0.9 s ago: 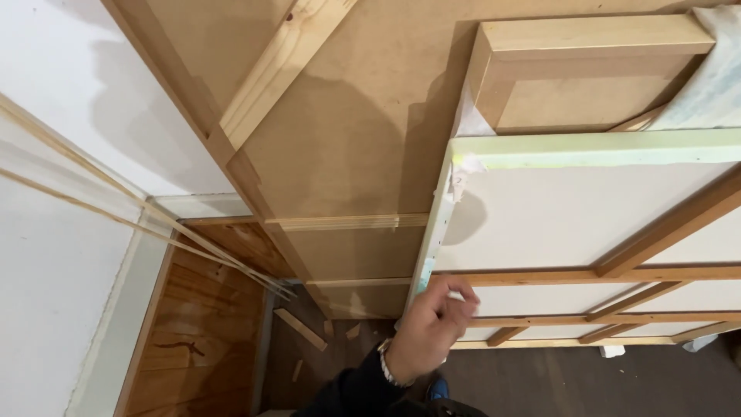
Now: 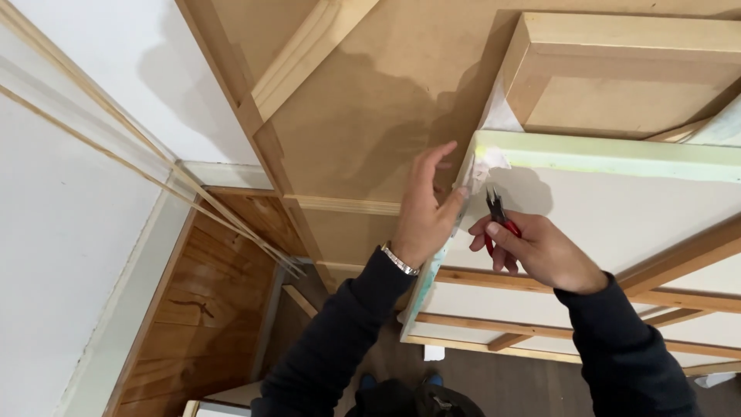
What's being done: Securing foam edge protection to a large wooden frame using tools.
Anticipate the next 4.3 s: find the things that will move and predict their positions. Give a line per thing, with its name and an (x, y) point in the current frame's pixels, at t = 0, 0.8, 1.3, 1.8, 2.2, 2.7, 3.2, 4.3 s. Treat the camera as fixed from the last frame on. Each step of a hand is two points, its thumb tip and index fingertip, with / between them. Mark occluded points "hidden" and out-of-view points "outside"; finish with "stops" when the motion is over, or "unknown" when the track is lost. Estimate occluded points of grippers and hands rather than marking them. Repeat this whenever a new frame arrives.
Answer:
red-handled pliers: (497, 218) (492, 190) (488, 179) (492, 179) (494, 188) (502, 204) (499, 211) (495, 184)
large stretched canvas with pale green edge: (608, 261) (608, 261) (608, 261) (608, 261) (608, 261) (623, 280) (619, 285) (618, 279)
left hand: (465, 191)/(451, 144) (457, 172)/(455, 140) (467, 154)/(460, 125) (482, 160)/(464, 117) (481, 167)/(468, 129) (480, 189)/(487, 148) (488, 200)/(498, 169) (482, 174)/(497, 146)
right hand: (491, 225)/(474, 237) (487, 193)/(477, 213) (486, 185)/(472, 201) (479, 184)/(493, 208) (482, 193)/(500, 219) (490, 213)/(512, 224) (492, 231)/(535, 231) (490, 202)/(522, 201)

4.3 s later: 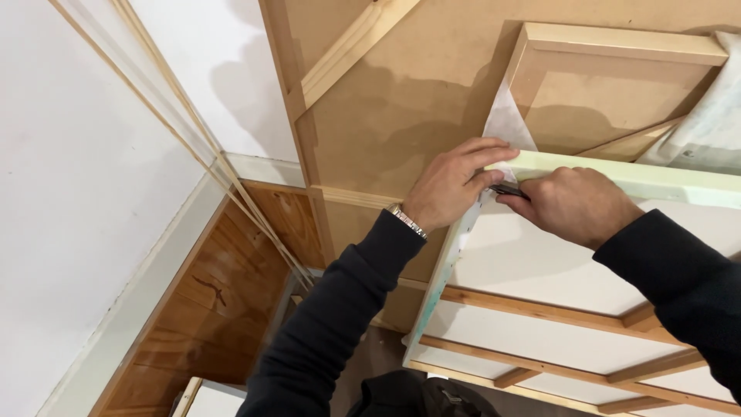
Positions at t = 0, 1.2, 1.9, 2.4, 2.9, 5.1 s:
red-handled pliers: (511, 190) (502, 200) (502, 199) (496, 199) (504, 202) hidden
large stretched canvas with pale green edge: (619, 299) (598, 288) (598, 290) (592, 292) (608, 314) (623, 305)
left hand: (501, 175)/(517, 152) (494, 184)/(509, 160) (493, 179)/(506, 157) (490, 180)/(502, 157) (500, 175)/(506, 163) (578, 172)/(566, 165)
right hand: (505, 204)/(534, 209) (499, 213)/(534, 223) stops

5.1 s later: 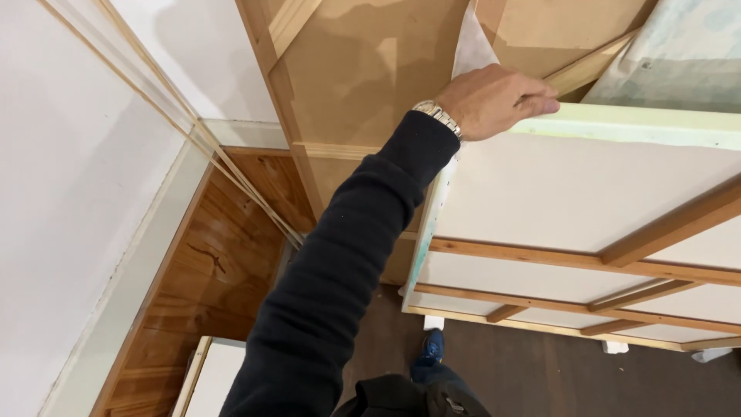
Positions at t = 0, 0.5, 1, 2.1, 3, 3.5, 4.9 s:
large stretched canvas with pale green edge: (608, 241) (614, 244) (623, 243) (600, 240) (600, 244) (595, 243) (584, 233)
left hand: (557, 107)/(547, 103) (563, 110)/(540, 111) (504, 133)/(505, 100) (466, 121)/(471, 113) (452, 119)/(448, 120) (446, 116)/(441, 119) (442, 127)/(446, 118)

